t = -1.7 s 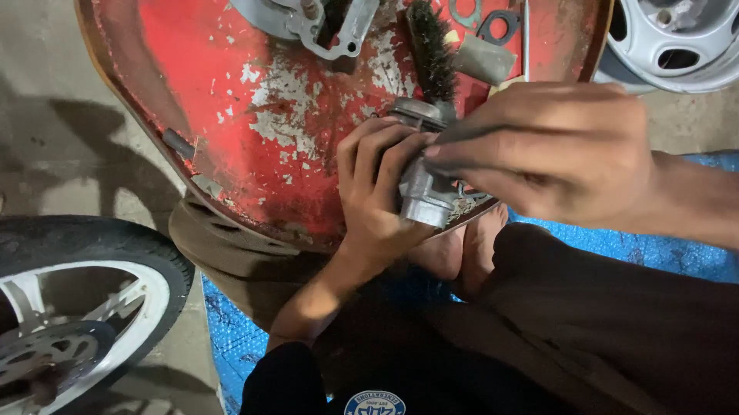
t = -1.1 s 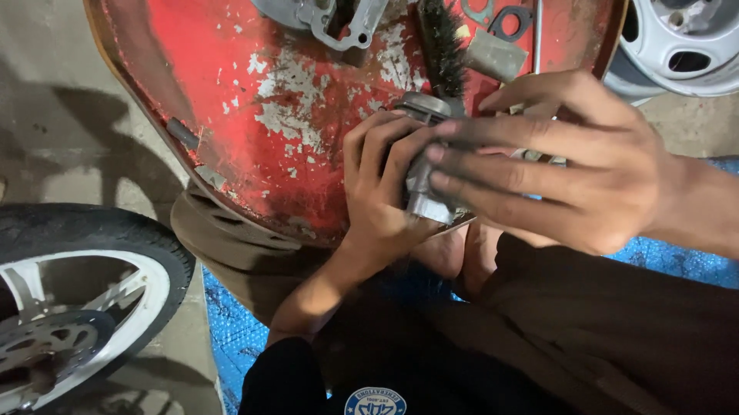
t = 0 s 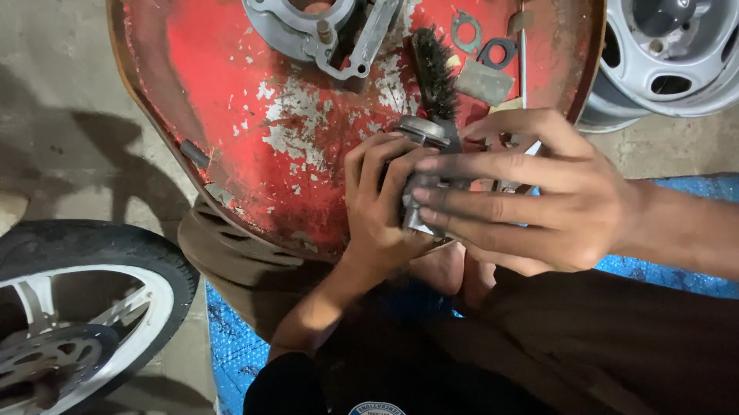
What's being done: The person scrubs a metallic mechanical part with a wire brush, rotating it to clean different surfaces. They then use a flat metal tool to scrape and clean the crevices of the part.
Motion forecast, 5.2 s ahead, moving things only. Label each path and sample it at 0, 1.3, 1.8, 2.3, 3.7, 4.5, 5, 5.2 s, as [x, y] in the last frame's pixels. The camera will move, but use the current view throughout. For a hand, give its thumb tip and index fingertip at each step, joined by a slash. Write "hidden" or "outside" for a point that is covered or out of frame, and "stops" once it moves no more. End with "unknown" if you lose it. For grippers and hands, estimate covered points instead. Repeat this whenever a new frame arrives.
left hand: [460, 205]/[433, 152] [449, 198]/[429, 149] [449, 198]/[432, 147] [452, 194]/[429, 147] [449, 192]/[429, 147] [454, 205]/[429, 147] [439, 201]/[390, 121] [436, 198]/[409, 134]
right hand: [448, 213]/[431, 218] [446, 209]/[425, 204] [457, 193]/[430, 178] [450, 204]/[424, 190] [444, 202]/[420, 178] [431, 264]/[411, 196] [453, 213]/[419, 183] [453, 205]/[418, 179]

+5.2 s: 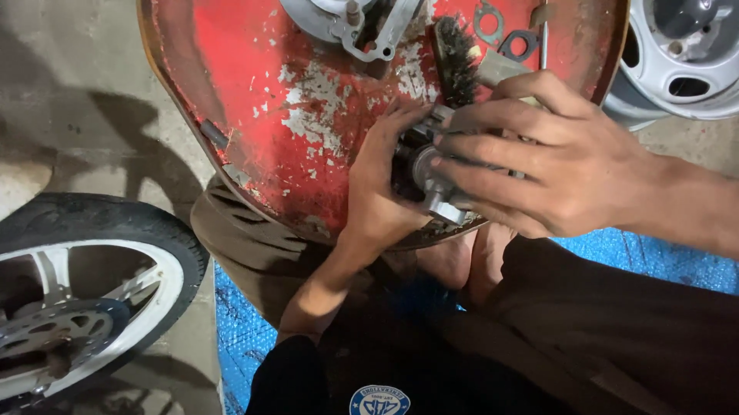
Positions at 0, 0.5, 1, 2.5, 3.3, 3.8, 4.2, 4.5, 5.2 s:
gray metal throttle body with intake pipe: [425, 164] [414, 149] [412, 152] [412, 144] stops
left hand: [449, 182]/[425, 114] [454, 161]/[449, 137] [463, 174]/[461, 137] [444, 172]/[455, 129] [446, 169]/[460, 126] [433, 167]/[449, 124] [442, 169]/[453, 123] [429, 161]/[450, 123] [431, 168]/[440, 131]
right hand: [467, 188]/[433, 159] [474, 199]/[448, 188] [473, 187]/[449, 176] [490, 199]/[442, 175] [521, 213]/[439, 185] [478, 221]/[441, 169] [477, 206]/[452, 175] [469, 199]/[439, 166] [481, 199]/[438, 162]

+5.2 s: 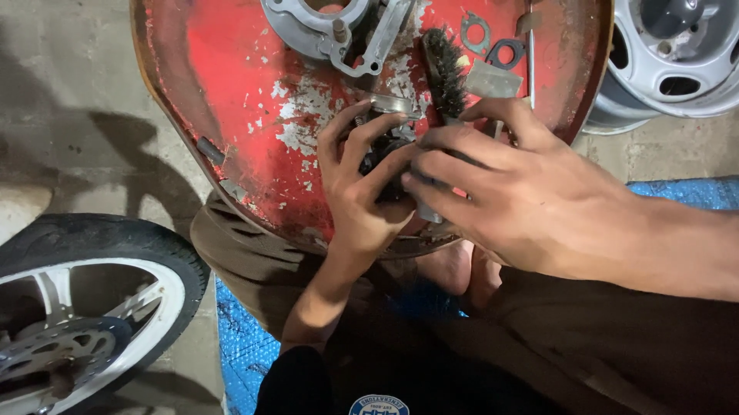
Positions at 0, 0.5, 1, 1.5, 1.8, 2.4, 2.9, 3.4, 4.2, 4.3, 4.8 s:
left hand: [417, 180]/[422, 146] [414, 172]/[425, 137] [412, 177]/[422, 141] [413, 177]/[395, 103] [418, 175]/[392, 103] [416, 174]/[400, 105] [415, 173]/[402, 104] [421, 174]/[402, 105] [423, 182]/[406, 121] [428, 183]/[405, 117] [441, 184]/[396, 120]
right hand: [463, 208]/[419, 175] [464, 198]/[418, 163] [463, 205]/[417, 165] [460, 210]/[416, 161] [455, 213]/[418, 182] [454, 208]/[407, 170] [451, 205]/[421, 172] [452, 198]/[417, 167] [439, 212]/[437, 176] [459, 180]/[435, 161] [426, 191]/[422, 161]

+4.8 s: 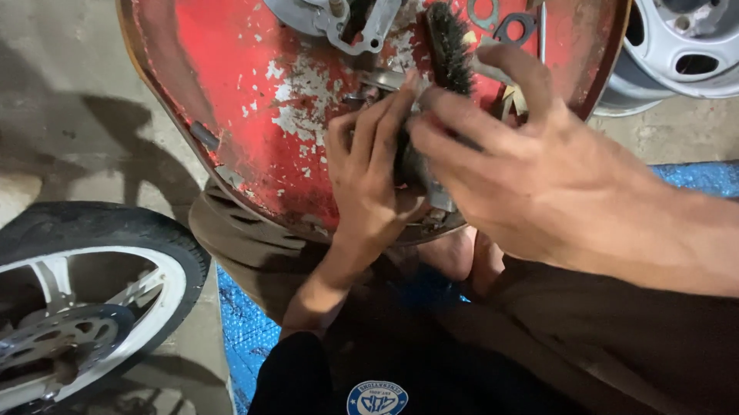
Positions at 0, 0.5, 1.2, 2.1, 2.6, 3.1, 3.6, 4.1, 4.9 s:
gray metal throttle body with intake pipe: [410, 143] [408, 145] [412, 147] [418, 144] [420, 142] [434, 141] [425, 133] [415, 132] [416, 132]
small dark sandpaper scrap: hidden hidden [446, 112] [456, 127] [454, 118] hidden hidden hidden hidden
left hand: [453, 167]/[410, 97] [429, 164]/[415, 87] [426, 165]/[419, 93] [444, 155]/[413, 91] [451, 161]/[419, 93] [445, 160]/[436, 100] [431, 150]/[418, 86] [443, 159]/[411, 83] [432, 147]/[409, 81]
right hand: [440, 174]/[436, 142] [456, 159]/[448, 149] [473, 191]/[471, 165] [479, 210]/[471, 159] [478, 212]/[460, 135] [500, 180]/[483, 140] [482, 147]/[457, 113] [487, 156]/[455, 130] [459, 177]/[454, 168]

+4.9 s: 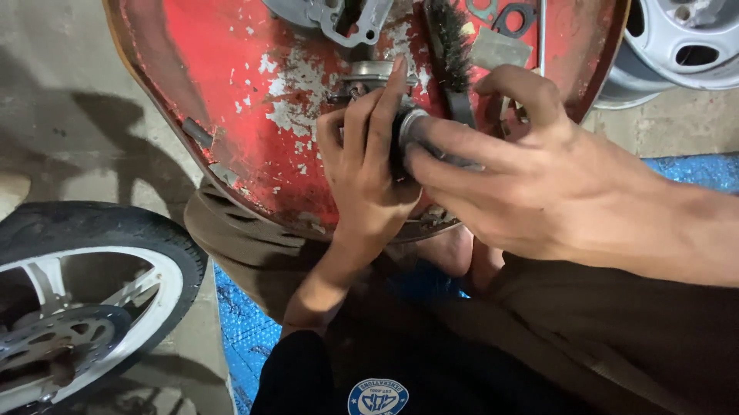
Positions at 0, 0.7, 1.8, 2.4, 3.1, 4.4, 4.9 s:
small dark sandpaper scrap: hidden hidden hidden [466, 84] hidden [468, 184] hidden
left hand: [425, 142]/[401, 74] [438, 143]/[408, 72] [461, 153]/[382, 66] [461, 151]/[380, 67] [445, 143]/[380, 67] [457, 162]/[385, 66] [450, 150]/[385, 66]
right hand: [453, 172]/[448, 163] [484, 165]/[442, 150] [485, 162]/[476, 138] [478, 117]/[460, 80] [519, 148]/[457, 136] [483, 193]/[467, 199] [490, 162]/[470, 173]

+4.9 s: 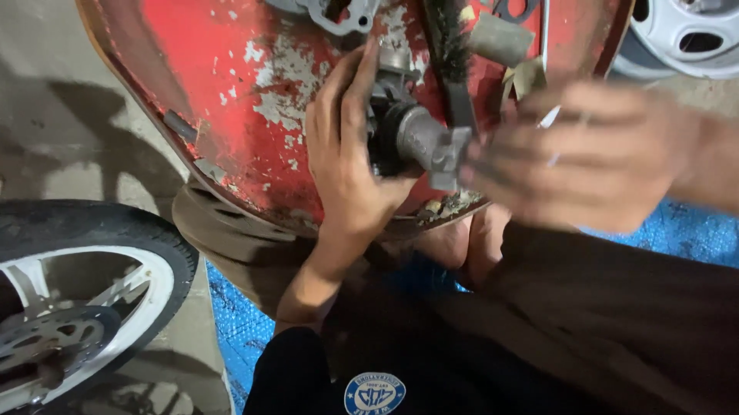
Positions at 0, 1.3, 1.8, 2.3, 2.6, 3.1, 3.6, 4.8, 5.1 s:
small dark sandpaper scrap: hidden [465, 174] [466, 181] [473, 167] [477, 158] [484, 143] [476, 169] [482, 169] [486, 169]
left hand: [445, 144]/[374, 57] [447, 152]/[376, 54] [448, 139]/[373, 54] [461, 154]/[376, 53] [462, 154]/[377, 51] [460, 144]/[379, 53] [448, 142]/[377, 50] [433, 146]/[381, 53] [454, 144]/[381, 51]
right hand: [486, 157]/[465, 170] [472, 169]/[469, 182] [476, 182]/[466, 189] [474, 152]/[470, 157] [473, 152]/[470, 153] [471, 146]/[466, 150] [470, 166]/[461, 171] [477, 164]/[468, 167] [474, 165]/[469, 166]

